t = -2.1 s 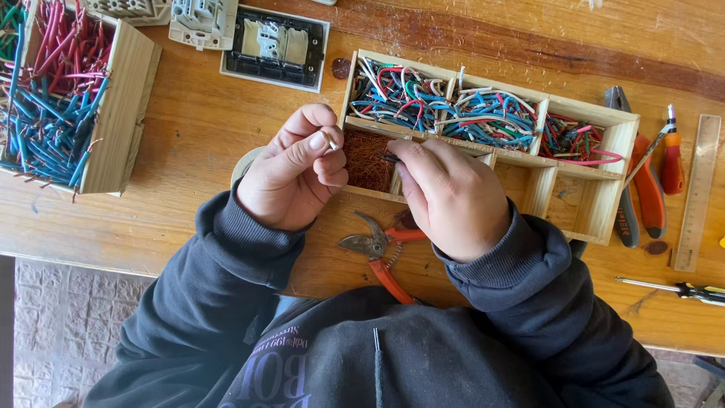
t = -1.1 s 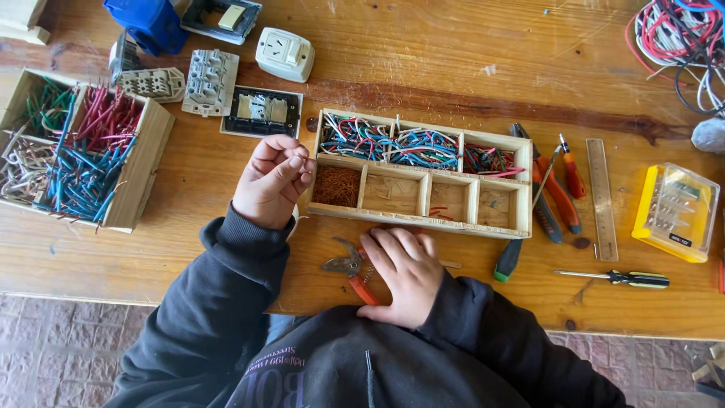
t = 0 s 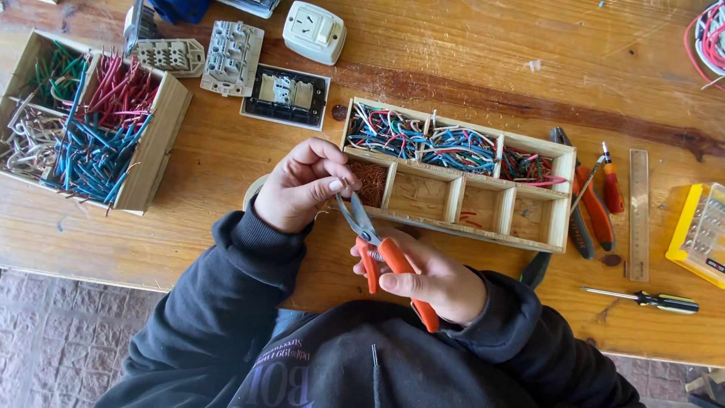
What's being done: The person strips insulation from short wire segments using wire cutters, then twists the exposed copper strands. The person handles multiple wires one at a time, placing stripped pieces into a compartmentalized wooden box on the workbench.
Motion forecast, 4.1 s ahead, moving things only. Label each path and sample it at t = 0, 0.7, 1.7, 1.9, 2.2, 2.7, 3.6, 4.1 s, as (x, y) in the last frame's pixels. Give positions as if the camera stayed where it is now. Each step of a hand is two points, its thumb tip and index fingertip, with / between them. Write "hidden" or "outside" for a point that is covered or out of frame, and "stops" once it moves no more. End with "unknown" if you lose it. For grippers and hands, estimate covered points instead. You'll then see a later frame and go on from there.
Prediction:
orange-handled cutters: (379, 249) (381, 243) (380, 236) (379, 235) stops
left hand: (346, 182)/(343, 157) (346, 189)/(344, 161) (353, 185)/(354, 166) (354, 185)/(356, 166) (355, 184)/(356, 166) (350, 182)/(351, 165) stops
right hand: (381, 280)/(354, 243) (374, 272)/(357, 221) (373, 266)/(357, 219) (371, 264)/(355, 216) (372, 261)/(356, 217) (372, 262)/(357, 215) (371, 259)/(357, 215) (369, 255)/(358, 213)

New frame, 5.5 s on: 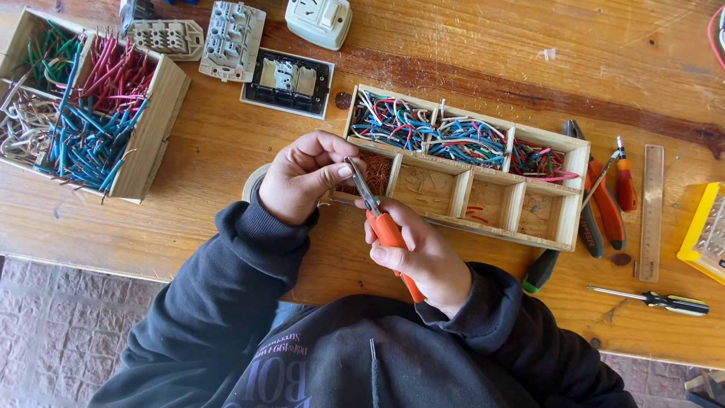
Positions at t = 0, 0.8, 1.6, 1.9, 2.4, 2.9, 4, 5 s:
orange-handled cutters: (381, 223) (379, 272) (380, 257) stops
metal tweezers: hidden (470, 270) (457, 267) (466, 250) (393, 184) (382, 181) (409, 149) (462, 186)
short white wire piece: (349, 163) (351, 145) (350, 150) (351, 156) (345, 155) (347, 155) (352, 155) (418, 184)
left hand: (353, 168)/(353, 150) (342, 148)/(339, 132) (345, 145)/(342, 126) (344, 154)/(344, 136) (339, 153)/(338, 138) (341, 154)/(338, 139) (351, 161)/(338, 134) (411, 179)/(417, 173)
right hand: (370, 251)/(359, 204) (378, 312)/(375, 244) (459, 269)/(460, 264) (470, 255)/(466, 250) (387, 188)/(386, 178) (383, 186)/(375, 177) (415, 153)/(410, 152) (457, 185)/(456, 179)

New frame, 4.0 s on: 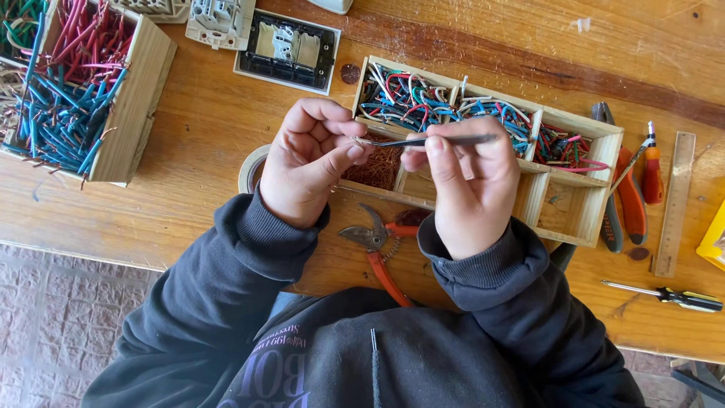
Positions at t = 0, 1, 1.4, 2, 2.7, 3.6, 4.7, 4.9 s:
metal tweezers: (432, 141) (485, 180) (510, 190) (537, 214) (703, 182) hidden (618, 167) (612, 160)
short white wire piece: (361, 141) (434, 174) (454, 170) hidden hidden hidden hidden hidden
left hand: (360, 146)/(346, 115) (427, 169)/(433, 163) (435, 162)/(440, 163) (437, 164)/(443, 150) (457, 214)/(454, 208) (443, 213)/(450, 210) stops
right hand: (435, 142)/(428, 140) (477, 176)/(475, 170) (489, 183)/(478, 179) (506, 210)/(509, 203) (699, 189)/(705, 175) (599, 148)/(596, 150) (595, 164)/(593, 166) (584, 157)/(581, 158)

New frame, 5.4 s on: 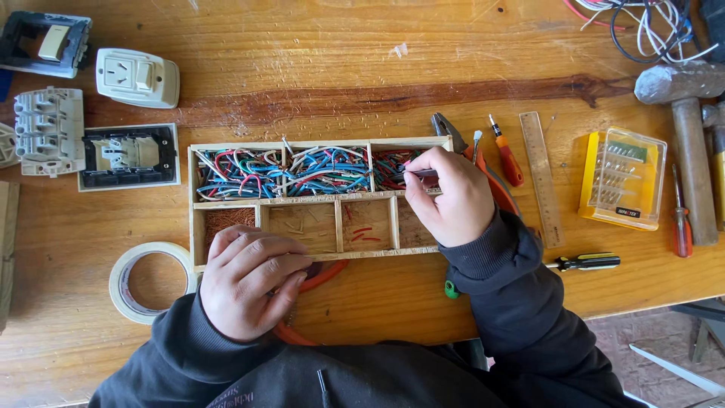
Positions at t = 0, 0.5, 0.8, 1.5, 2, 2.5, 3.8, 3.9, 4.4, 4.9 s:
orange-handled cutters: (299, 301) (299, 301) (299, 301) (299, 301) (299, 301) (299, 301) (297, 293) (293, 297) (286, 304) (287, 287)
metal tweezers: (421, 172) (422, 174) (437, 177) (475, 157) (489, 185) (337, 300) (284, 334) stops
short red wire piece: hidden hidden hidden (422, 134) (426, 156) (273, 259) (155, 260) (153, 271) (159, 268) (184, 285)
long curved pink wire: (402, 170) (401, 167) (399, 173) (416, 164) (419, 169) (419, 161) stops
left hand: (300, 272)/(308, 262) (302, 271)/(310, 263) (302, 269)/(308, 261) (318, 258)/(317, 234) (312, 258)/(321, 239) (278, 293)/(285, 286) (133, 273)/(156, 261) (129, 279)/(151, 263) (145, 277)/(142, 267) (173, 293)/(175, 279)
right hand: (412, 172)/(413, 172) (414, 173)/(413, 172) (434, 172)/(435, 173) (476, 149)/(482, 150) (488, 174)/(497, 174) (355, 284)/(357, 279) (308, 341)/(279, 284) (303, 344)/(270, 288) (299, 367)/(221, 315) (263, 344)/(231, 298)

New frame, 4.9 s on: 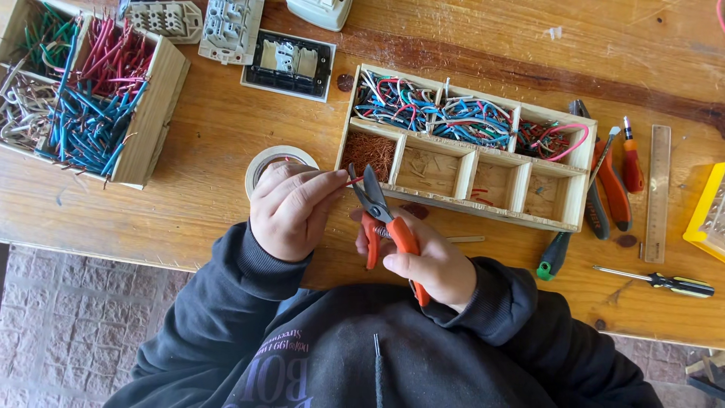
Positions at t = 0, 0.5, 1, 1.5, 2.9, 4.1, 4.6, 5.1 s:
orange-handled cutters: (389, 228) (383, 226) (381, 222) (383, 214) stops
short red wire piece: (352, 181) (351, 184) (349, 176) (352, 166) (355, 165) (354, 171) (361, 165) (367, 159)
left hand: (340, 186)/(348, 173) (350, 187)/(351, 177) (341, 177)/(343, 180) (356, 171)/(352, 161) (352, 168)/(352, 170) (347, 167)/(343, 183) (343, 164)/(341, 182) (347, 163)/(347, 189)
right hand: (382, 262)/(357, 216) (372, 255)/(355, 229) (371, 250)/(357, 217) (374, 242)/(359, 206) (368, 242)/(350, 196) stops

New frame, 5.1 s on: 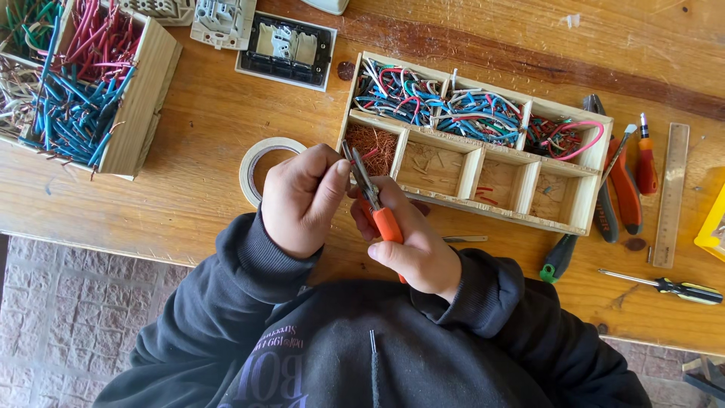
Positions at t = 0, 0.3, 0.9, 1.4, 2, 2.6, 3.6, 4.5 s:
orange-handled cutters: (379, 213) (381, 214) (382, 208) (383, 211) (384, 232) (393, 227) (392, 226) (386, 218)
left hand: (345, 160)/(346, 186) (347, 159)/(347, 188) (353, 160)/(350, 158) (349, 161)/(353, 178) (340, 158)/(353, 182) (350, 163)/(362, 181) (349, 170)/(363, 184) (369, 173)/(357, 176)
right hand: (366, 247)/(345, 194) (366, 247)/(347, 196) (373, 239)/(356, 193) (375, 239)/(360, 191) (378, 260)/(368, 199) (381, 252)/(368, 204) (380, 251)/(363, 218) (373, 244)/(361, 209)

